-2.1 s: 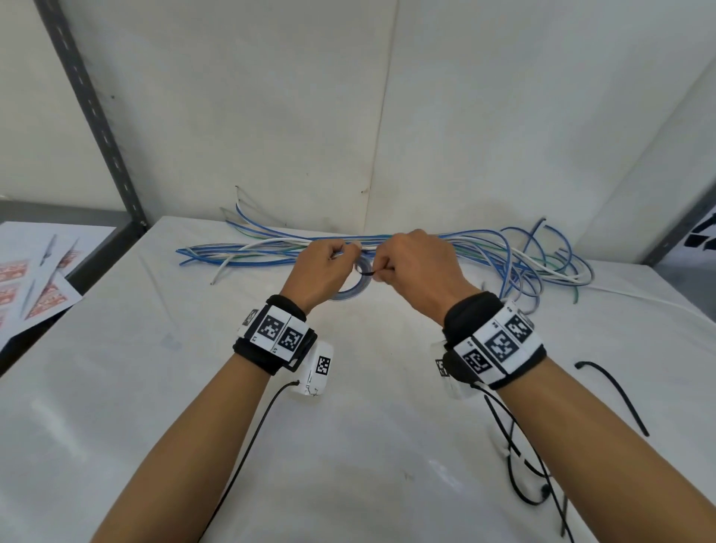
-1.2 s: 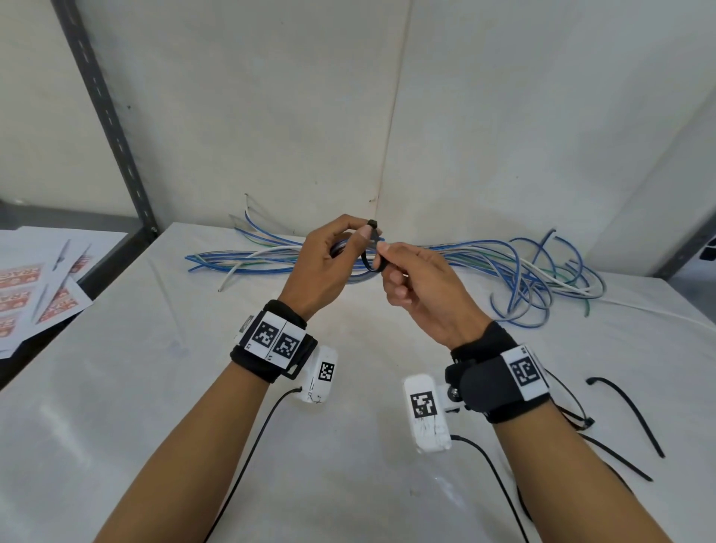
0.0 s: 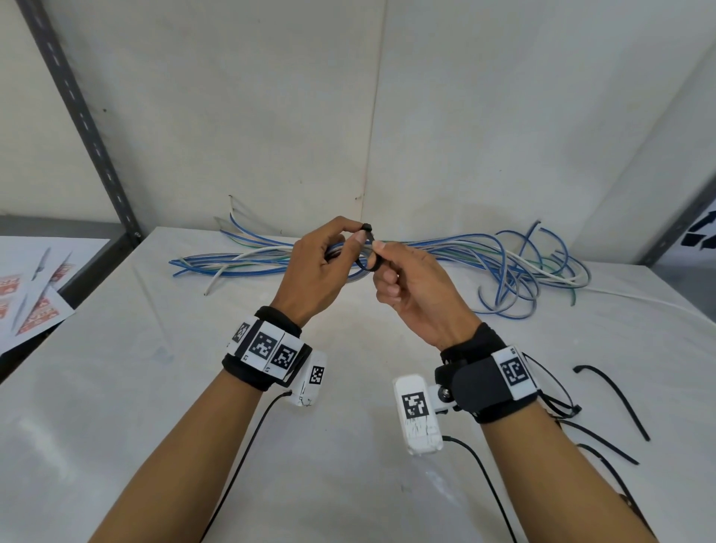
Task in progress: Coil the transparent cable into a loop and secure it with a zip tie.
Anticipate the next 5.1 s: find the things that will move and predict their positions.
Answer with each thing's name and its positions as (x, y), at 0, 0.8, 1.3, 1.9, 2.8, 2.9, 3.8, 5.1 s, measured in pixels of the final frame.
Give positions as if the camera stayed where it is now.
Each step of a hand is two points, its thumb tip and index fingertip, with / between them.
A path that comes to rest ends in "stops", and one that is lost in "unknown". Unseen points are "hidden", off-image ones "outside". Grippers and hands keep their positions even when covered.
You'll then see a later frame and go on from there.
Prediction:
transparent blue-tinted cable coil: (354, 263) (358, 267) (361, 267) (361, 271) (377, 298) (374, 301) (164, 357) hidden
black zip tie: (368, 249) (372, 249) (375, 250) (374, 251) (390, 248) (387, 251) (165, 380) hidden
left hand: (362, 227)/(367, 234) (362, 230)/(369, 240) (367, 230)/(373, 239) (369, 240)/(374, 248) (386, 251)/(378, 280) (384, 256)/(378, 283) (158, 318)/(188, 310) (353, 196)/(350, 193)
right hand: (377, 245)/(372, 265) (380, 247)/(377, 267) (380, 247)/(380, 267) (382, 231)/(380, 249) (405, 207)/(399, 208) (403, 215)/(397, 215) (188, 362)/(195, 363) (394, 265)/(405, 249)

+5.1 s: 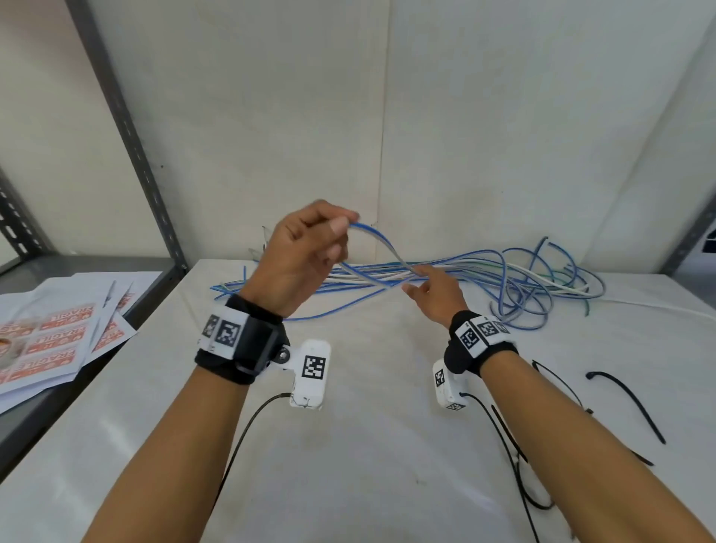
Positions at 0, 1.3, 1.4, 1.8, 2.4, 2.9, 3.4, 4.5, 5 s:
transparent blue-tinted cable: (380, 237) (358, 185) (359, 198) (360, 233) (392, 269) (374, 289) (368, 291) (372, 284) (357, 251)
left hand: (356, 224)/(354, 222) (288, 232)/(292, 248) (285, 242)/(293, 255) (314, 233)/(325, 245) (371, 265)/(380, 290) (368, 265)/(367, 291) (357, 257)/(373, 285) (353, 261)/(358, 281) (330, 234)/(331, 252)
right hand: (406, 282)/(416, 268) (425, 282)/(445, 250) (387, 273)/(400, 278) (403, 253)/(403, 247) (378, 276)/(380, 258) (374, 270)/(378, 271) (383, 271)/(380, 275) (380, 264)/(377, 274) (380, 257)/(367, 262)

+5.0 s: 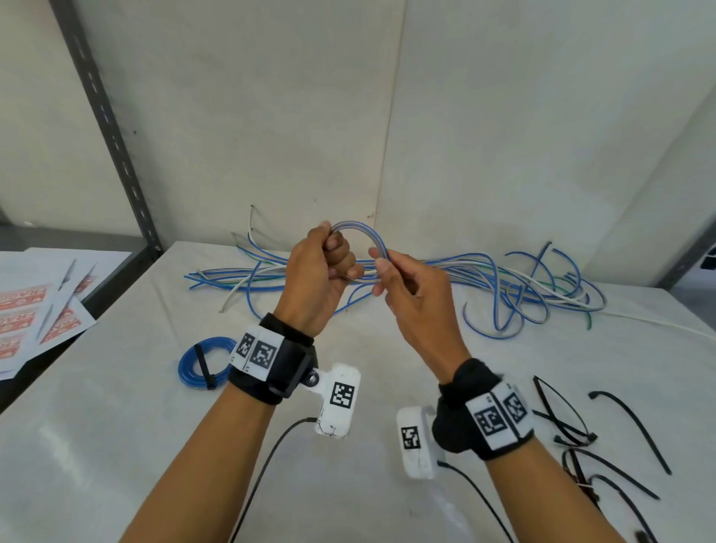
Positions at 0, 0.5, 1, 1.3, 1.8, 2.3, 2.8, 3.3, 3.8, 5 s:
transparent blue-tinted cable: (358, 249) (362, 242) (369, 299) (364, 281) (349, 253) (371, 303) (364, 260) (364, 264) (382, 299) (367, 258)
left hand: (328, 226)/(328, 248) (325, 227)/(327, 248) (367, 250)/(362, 289) (353, 230)/(341, 269) (314, 206)/(318, 244) (373, 258)/(363, 297) (334, 224)/(347, 257) (347, 219)/(336, 256) (374, 251)/(370, 288) (338, 213)/(336, 248)
right hand: (385, 257)/(369, 262) (371, 247)/(373, 252) (376, 288)/(375, 281) (393, 257)/(388, 259) (366, 255)/(375, 246) (379, 289)/(376, 277) (395, 258)/(392, 247) (412, 258)/(405, 247) (395, 273)/(384, 267) (417, 253)/(408, 247)

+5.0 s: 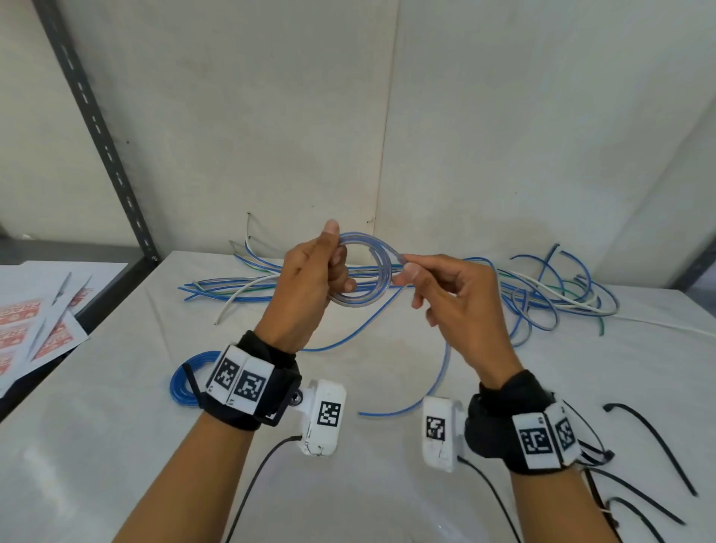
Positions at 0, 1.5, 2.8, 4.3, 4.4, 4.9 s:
transparent blue-tinted cable: (361, 269) (371, 320) (344, 257) (366, 292) (368, 315) (430, 361)
left hand: (330, 222)/(327, 260) (381, 274)/(368, 315) (308, 219)/(311, 254) (354, 245)/(361, 280) (359, 257)/(369, 304) (423, 315)/(423, 345)
right hand: (415, 263)/(405, 256) (390, 301)/(382, 286) (383, 273)/(385, 264) (383, 289)/(394, 266) (389, 311)/(394, 286) (436, 352)/(434, 328)

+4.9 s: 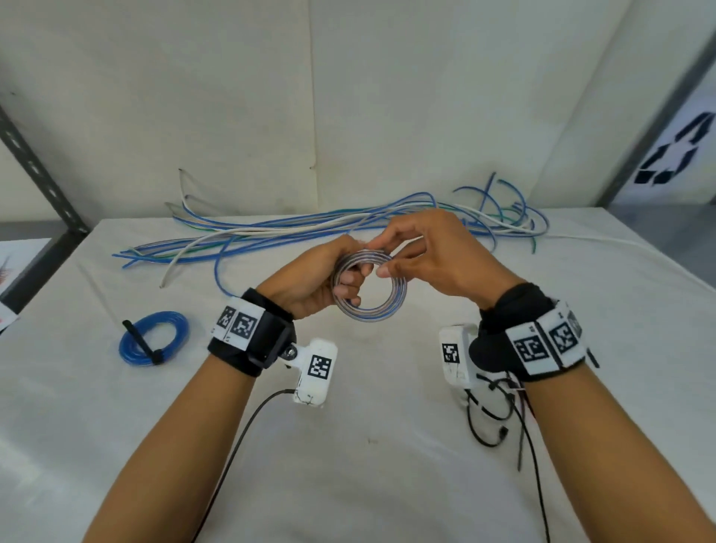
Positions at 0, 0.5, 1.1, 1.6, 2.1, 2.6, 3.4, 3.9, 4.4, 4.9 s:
transparent blue-tinted cable: (369, 286) (378, 301) (339, 271) (322, 258) (305, 225) (314, 227) (317, 229) (320, 221) (321, 228) (320, 234)
black zip tie: hidden (472, 396) (360, 242) (325, 225) (389, 281) (379, 251) (384, 249) (386, 251) (388, 254) (384, 262)
left hand: (361, 245)/(361, 272) (377, 264)/(372, 288) (329, 235)/(331, 260) (304, 222)/(300, 237) (273, 197)/(269, 217) (278, 189)/(284, 213) (305, 200)/(312, 207) (310, 192)/(318, 203) (287, 183)/(293, 215) (287, 189)/(311, 230)
right hand: (374, 276)/(370, 254) (435, 374)/(463, 370) (368, 193)/(362, 205) (343, 214)/(338, 220) (387, 194)/(371, 209) (324, 229)/(332, 228) (340, 229)/(341, 214) (343, 232)/(346, 219) (340, 240)/(342, 228) (339, 248)/(339, 239)

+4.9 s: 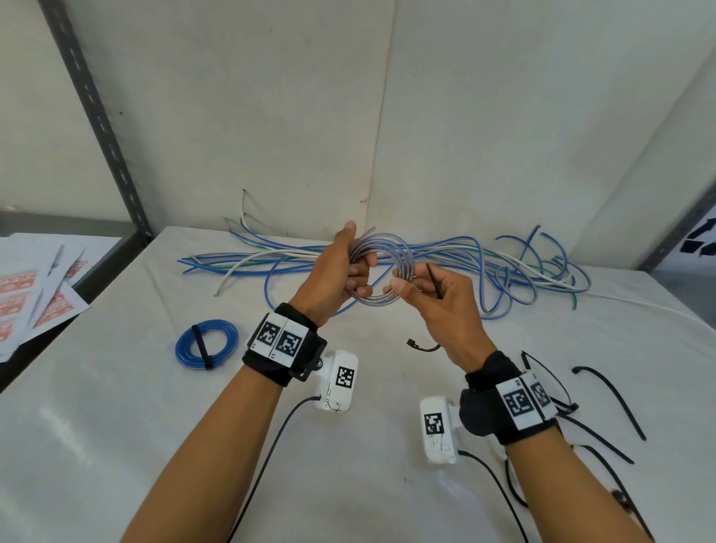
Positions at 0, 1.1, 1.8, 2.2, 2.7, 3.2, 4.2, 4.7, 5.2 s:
transparent blue-tinted cable: (380, 269) (387, 274) (377, 275) (370, 280) (367, 288) (372, 281) (382, 273) stops
black zip tie: (439, 302) (449, 277) (422, 288) (400, 256) (369, 248) (375, 255) (389, 255) (400, 255) (396, 251)
left hand: (355, 224)/(374, 264) (374, 225)/(374, 261) (360, 229)/(363, 263) (357, 241)/(355, 262) (354, 242)/(360, 248) (358, 239)/(366, 251) (369, 232)/(377, 244) (381, 238)/(381, 250) (375, 233)/(380, 241)
right hand: (397, 284)/(397, 275) (397, 256)/(399, 246) (416, 224)/(406, 245) (407, 219)/(401, 217) (379, 255)/(376, 249) (393, 250)/(387, 243) (396, 245)/(393, 250) (407, 238)/(401, 239) (404, 243)/(397, 244)

